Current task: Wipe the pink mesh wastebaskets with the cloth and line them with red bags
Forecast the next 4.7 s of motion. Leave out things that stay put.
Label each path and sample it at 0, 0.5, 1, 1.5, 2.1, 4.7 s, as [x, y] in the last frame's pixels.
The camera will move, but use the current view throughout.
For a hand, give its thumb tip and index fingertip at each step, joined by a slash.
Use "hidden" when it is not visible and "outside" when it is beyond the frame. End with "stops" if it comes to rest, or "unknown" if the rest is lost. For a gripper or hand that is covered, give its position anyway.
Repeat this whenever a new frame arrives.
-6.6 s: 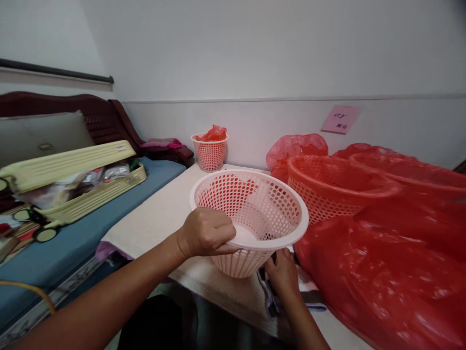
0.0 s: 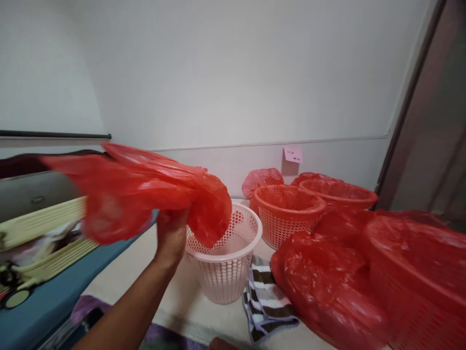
pink mesh wastebasket: [224, 255] [224, 255] [223, 257] [219, 254] [214, 261] [205, 248]
red plastic bag: [149, 193] [218, 221] [212, 238] [207, 236] [217, 224] [237, 250]
left hand: [197, 203]/[194, 194] [213, 248]/[207, 255] [212, 272]/[212, 274] [214, 267]/[213, 273] [211, 249]/[212, 254] [208, 299]/[218, 285]

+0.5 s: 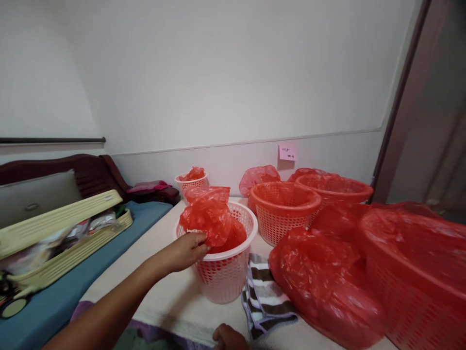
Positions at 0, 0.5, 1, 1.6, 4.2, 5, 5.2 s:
pink mesh wastebasket: [222, 257] [220, 257] [215, 255] [209, 262] [200, 249] [214, 261] [211, 265]
red plastic bag: [213, 222] [207, 239] [202, 237] [212, 224] [232, 249] [228, 255] [220, 260]
left hand: [208, 249]/[202, 256] [208, 273]/[208, 275] [209, 268]/[209, 273] [206, 250]/[207, 255] [202, 301]/[213, 286] [163, 273]/[167, 269] [169, 244]/[172, 241]

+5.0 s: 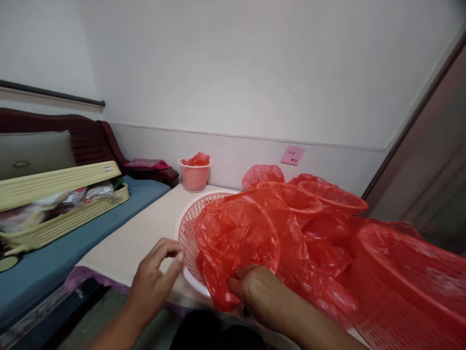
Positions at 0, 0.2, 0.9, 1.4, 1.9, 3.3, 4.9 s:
red plastic bag: [240, 245] [236, 248] [225, 247] [234, 242] [237, 238] [229, 240] [219, 246]
left hand: [183, 254]/[186, 251] [191, 228]/[190, 224] [180, 222]/[175, 228] [175, 241]/[181, 252] [183, 247]/[179, 246] [181, 254]/[181, 253] [178, 204]/[180, 210]
right hand: [238, 298]/[237, 299] [234, 303]/[233, 308] [235, 300]/[239, 301] [249, 295]/[246, 302] [247, 290]/[242, 291] [243, 287]/[243, 295] [243, 295]/[244, 300]

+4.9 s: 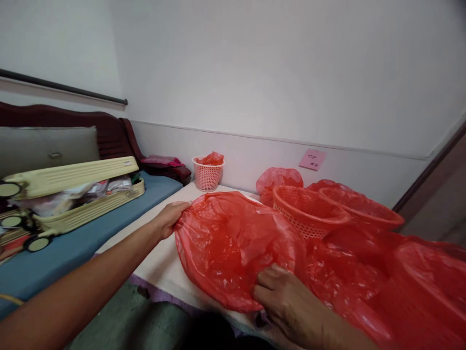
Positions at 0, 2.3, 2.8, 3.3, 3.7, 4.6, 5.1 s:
pink mesh wastebasket: [234, 253] [238, 248] [235, 242] [232, 238] [240, 251] [231, 241] [248, 247]
red plastic bag: [237, 249] [253, 289] [247, 283] [242, 278] [246, 277] [232, 233] [252, 235]
left hand: [194, 201]/[196, 208] [214, 287]/[211, 301] unknown

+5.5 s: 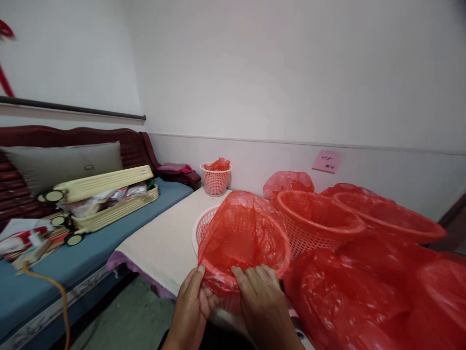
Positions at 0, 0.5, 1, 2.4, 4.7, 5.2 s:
pink mesh wastebasket: [239, 253] [232, 251] [230, 249] [232, 251] [229, 261] [231, 260]
red plastic bag: [242, 241] [237, 243] [236, 239] [236, 244] [231, 255] [232, 257]
left hand: [208, 266]/[211, 267] [217, 281]/[218, 269] [205, 275]/[206, 270] [195, 253]/[195, 246] [192, 227]/[187, 221] [191, 223]/[193, 227]
right hand: [241, 286]/[233, 270] [240, 294]/[233, 268] [221, 280]/[219, 272] [231, 286]/[221, 277] unknown

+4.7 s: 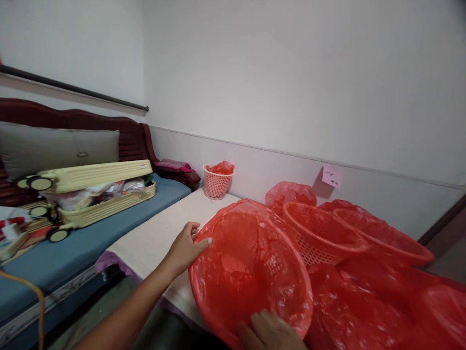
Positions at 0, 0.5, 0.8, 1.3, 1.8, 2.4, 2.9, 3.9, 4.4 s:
pink mesh wastebasket: [250, 276] [251, 275] [251, 276] [239, 263] [251, 275] [251, 278] [247, 273] stops
red plastic bag: [251, 270] [253, 272] [251, 272] [243, 249] [251, 271] [255, 285] [254, 284] stops
left hand: [209, 236]/[201, 227] [207, 231]/[208, 235] [206, 231]/[206, 236] [204, 225]/[205, 230] [206, 242]/[206, 252] [211, 255]/[208, 268] [210, 252]/[207, 264] [212, 253]/[209, 264] [209, 250]/[210, 266]

